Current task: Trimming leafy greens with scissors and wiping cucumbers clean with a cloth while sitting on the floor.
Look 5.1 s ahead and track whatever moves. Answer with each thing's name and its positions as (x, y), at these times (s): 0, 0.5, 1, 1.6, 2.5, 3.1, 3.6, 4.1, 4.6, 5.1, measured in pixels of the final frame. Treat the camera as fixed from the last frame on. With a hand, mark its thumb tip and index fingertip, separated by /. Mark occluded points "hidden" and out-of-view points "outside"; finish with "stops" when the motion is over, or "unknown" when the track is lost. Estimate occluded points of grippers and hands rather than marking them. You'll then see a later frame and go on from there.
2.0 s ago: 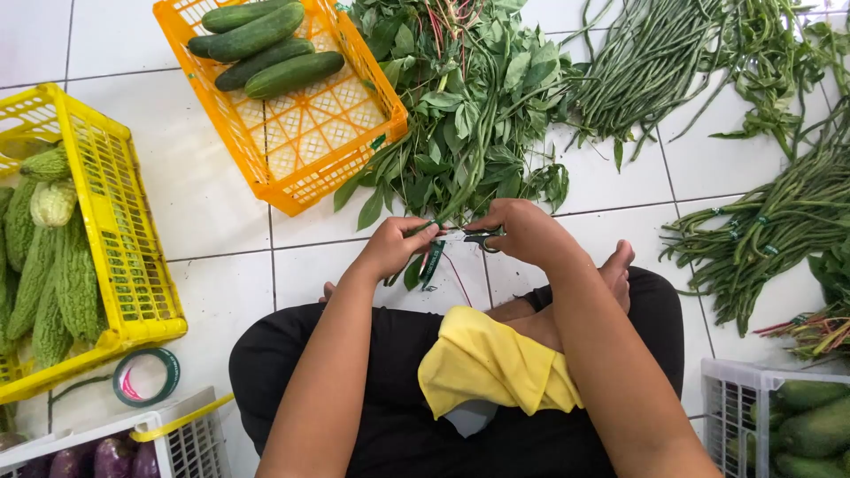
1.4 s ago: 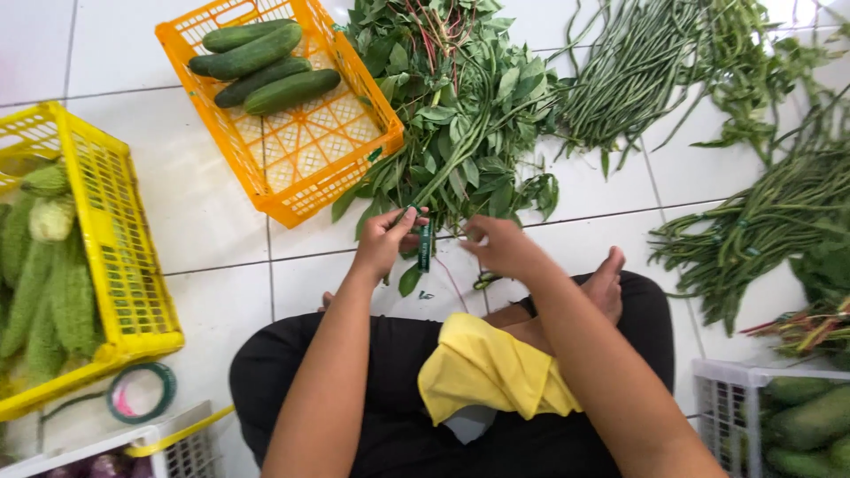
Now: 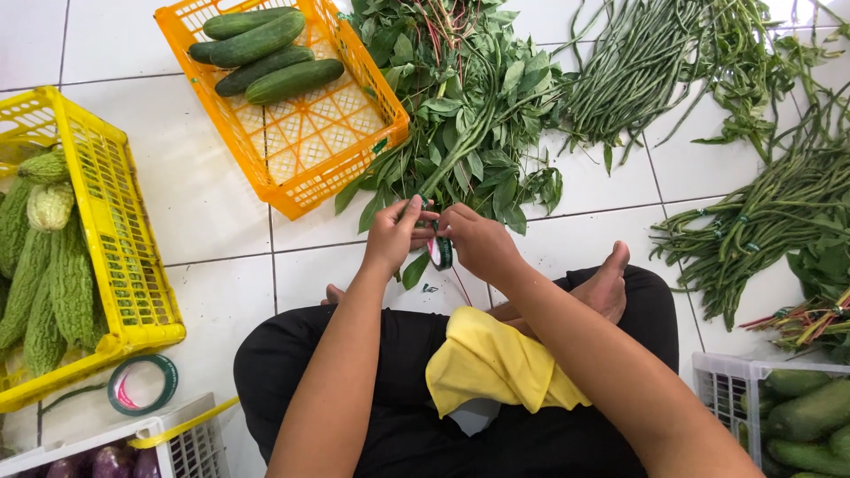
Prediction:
dark green tape roll: (441, 250) (441, 254) (423, 266) (414, 265) stops
bundle of long beans: (465, 149) (463, 148) (463, 150) (464, 151) (485, 162) (664, 200) (780, 281) (810, 191) (773, 198) (773, 198)
left hand: (416, 198)/(428, 204) (414, 198)/(427, 206) (412, 215)/(418, 226) (410, 220)/(411, 235) (458, 225)/(438, 213) (541, 295)/(539, 278) (643, 348)/(654, 321) (750, 268)/(771, 205) (668, 263)/(668, 231) (511, 278)/(508, 263)
right hand: (446, 232)/(447, 234) (453, 223)/(449, 226) (443, 234)/(441, 233) (440, 263)/(441, 231) (472, 193)/(453, 212) (744, 141)/(730, 100) outside outside (740, 204)/(745, 213) (576, 170)/(572, 163)

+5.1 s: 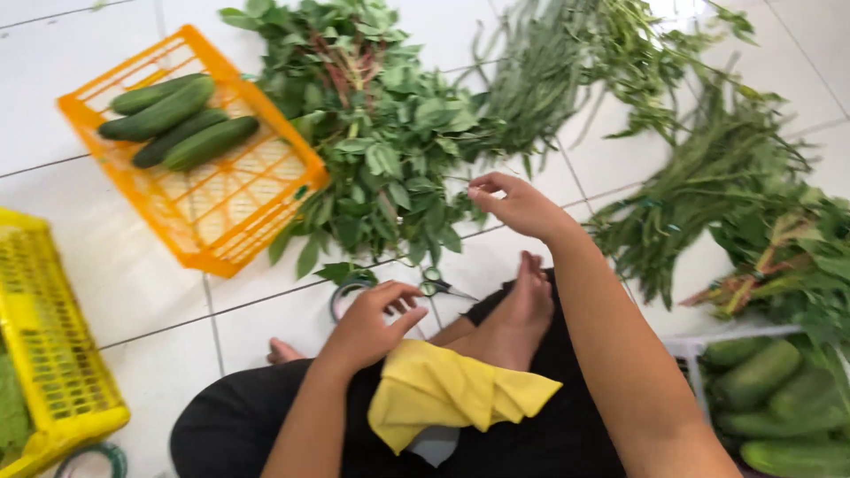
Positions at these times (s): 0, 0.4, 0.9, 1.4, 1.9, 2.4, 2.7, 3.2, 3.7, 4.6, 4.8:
left hand: (424, 312)/(422, 295) (384, 284)/(387, 277) (392, 283)/(393, 281) (391, 279)/(395, 277) stops
right hand: (474, 196)/(476, 186) (443, 229)/(448, 224) (435, 218)/(440, 196) (427, 213)/(424, 191) (399, 235)/(382, 207) (400, 229)/(384, 203) (401, 210)/(389, 199) (409, 204)/(413, 192) (392, 215)/(400, 189) (395, 207)/(403, 190) (394, 207)/(398, 202)

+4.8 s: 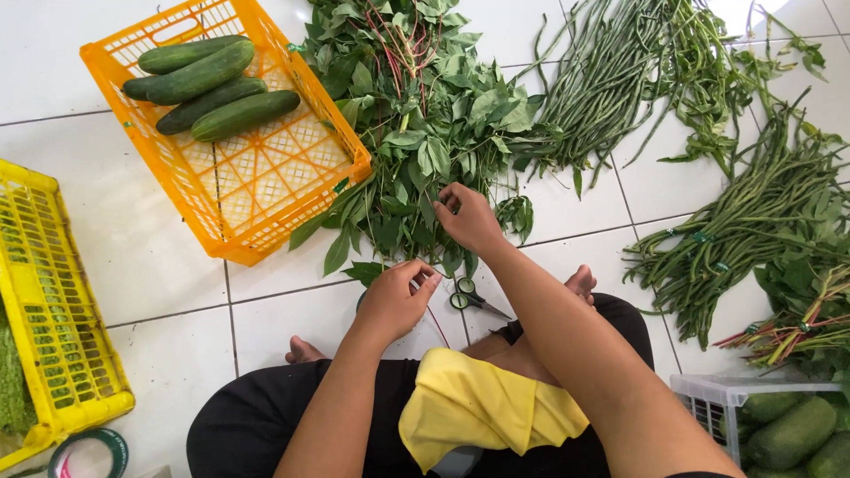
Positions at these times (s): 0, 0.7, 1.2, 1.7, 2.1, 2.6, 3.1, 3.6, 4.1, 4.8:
dark green tape roll: hidden (388, 314) (385, 308) (386, 310) (401, 307) (395, 305) (388, 302) (348, 292) (339, 287) (328, 279)
yellow cloth: (483, 405) (483, 405) (483, 405) (483, 405) (483, 405) (483, 405) (483, 405) (483, 405) (469, 373) (466, 326)
small sprig of green leaves: (365, 272) (387, 281) (387, 279) (386, 280) (395, 273) (399, 258) (453, 215) (396, 201) (396, 201) hidden
left hand: (434, 280)/(435, 279) (399, 286)/(382, 280) (383, 299)/(376, 280) (364, 295)/(368, 285) (385, 289)/(391, 270) (371, 275)/(391, 272) (361, 272)/(386, 267) (332, 277)/(342, 264) (349, 261)/(333, 243) (253, 206)/(256, 218)
right hand: (439, 204)/(442, 199) (449, 199)/(449, 204) (432, 248)/(432, 247) (427, 289)/(422, 281) (418, 289)/(399, 249) (419, 266)/(413, 265) (456, 216)/(458, 200) (432, 234)/(431, 229) (452, 355)/(448, 325) (457, 293)/(469, 274)

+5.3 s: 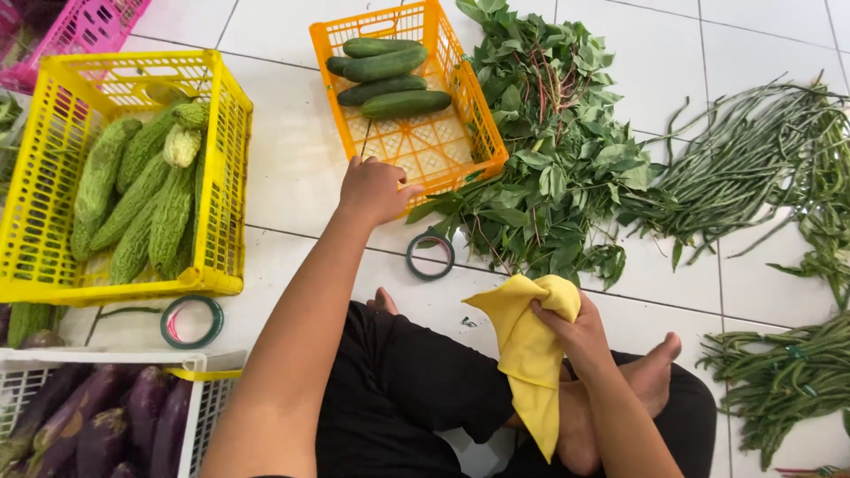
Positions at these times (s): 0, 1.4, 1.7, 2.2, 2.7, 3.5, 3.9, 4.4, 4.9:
yellow cloth: (529, 343) (532, 298) (571, 247) (545, 243) (578, 230) (525, 316) (562, 267) (505, 248) (590, 268)
green cucumber: (405, 105) (449, 126) (491, 237) (522, 296) (541, 275) (520, 258) (496, 223) (516, 240) (549, 307)
left hand: (420, 188)/(401, 186) (451, 150)/(426, 115) (512, 244)/(490, 226) (527, 283)/(526, 272) (535, 281)/(534, 276) (547, 296)/(531, 260) (515, 245)/(499, 238) (499, 248)/(499, 251) (521, 286)/(539, 308)
right hand: (532, 306)/(545, 296) (578, 282)/(552, 309) (594, 267)/(575, 254) (569, 233)/(556, 232) (591, 234)/(619, 211) (553, 255)/(533, 271) (624, 265)/(590, 248) (495, 301)/(500, 244) (639, 250)/(595, 262)

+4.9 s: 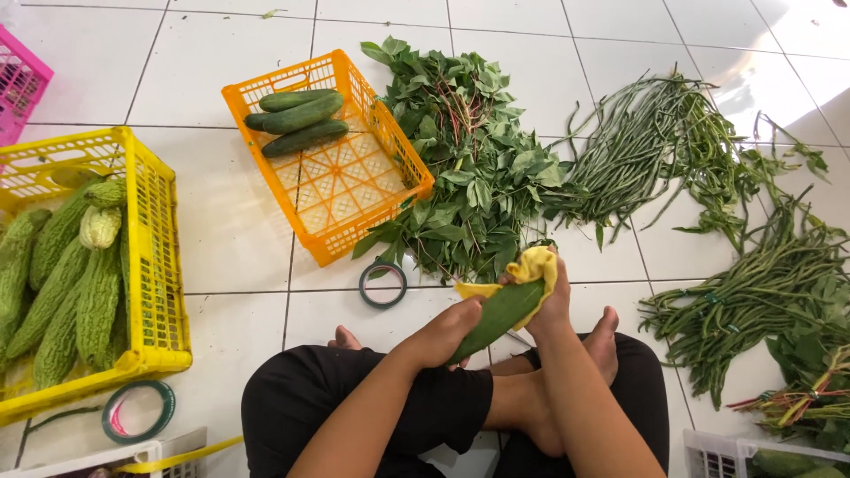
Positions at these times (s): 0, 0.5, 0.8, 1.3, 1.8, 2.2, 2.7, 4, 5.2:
yellow cloth: (529, 272) (505, 267) (442, 273) (528, 272) (479, 313) (466, 331) (483, 297) (499, 259) (508, 298)
green cucumber: (498, 316) (481, 300) (443, 269) (500, 307) (448, 286) (462, 280) (460, 313) (469, 298) (480, 290)
left hand: (469, 302)/(490, 319) (489, 313)/(474, 300) (400, 268)/(440, 271) (502, 334)/(486, 305) (470, 294)/(447, 261) (497, 312)/(458, 261) (502, 324)/(458, 278) (476, 334)/(459, 305) (476, 302)/(470, 277)
right hand: (565, 246)/(531, 266) (491, 255)/(502, 264) (435, 306)/(429, 270) (558, 252)/(523, 262) (505, 273)/(489, 281) (496, 287)/(466, 289) (511, 279)/(476, 278) (482, 270)/(522, 239) (524, 256)/(520, 267)

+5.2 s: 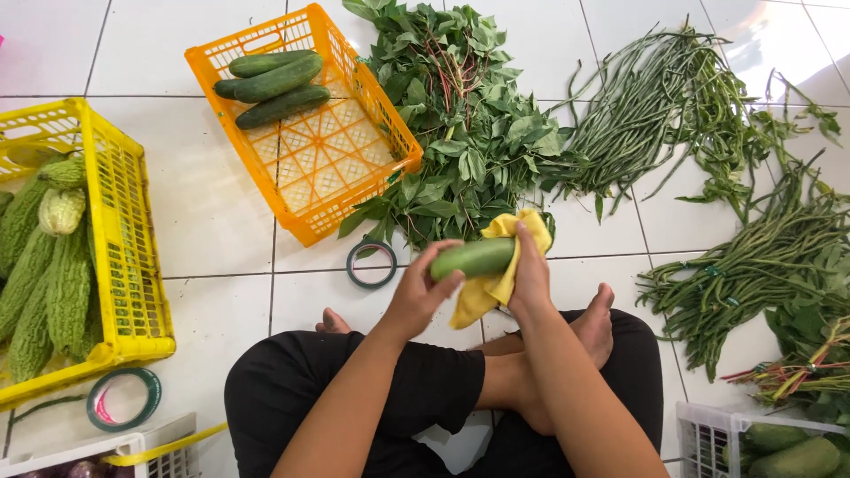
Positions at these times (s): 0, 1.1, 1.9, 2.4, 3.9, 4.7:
yellow cloth: (502, 266) (479, 276) (467, 277) (448, 271) (454, 322) (483, 247)
green cucumber: (473, 259) (466, 269) (439, 302) (436, 284) (422, 250) (451, 308)
left hand: (467, 273)/(462, 246) (481, 281)/(470, 249) (448, 250)/(450, 247) (432, 245)/(429, 234) (448, 248)/(407, 229) (461, 257)/(462, 259)
right hand: (520, 222)/(515, 233) (525, 243)/(485, 235) (455, 254)/(470, 236) (444, 278)/(458, 235) (451, 258)/(431, 280) (490, 253)/(482, 240)

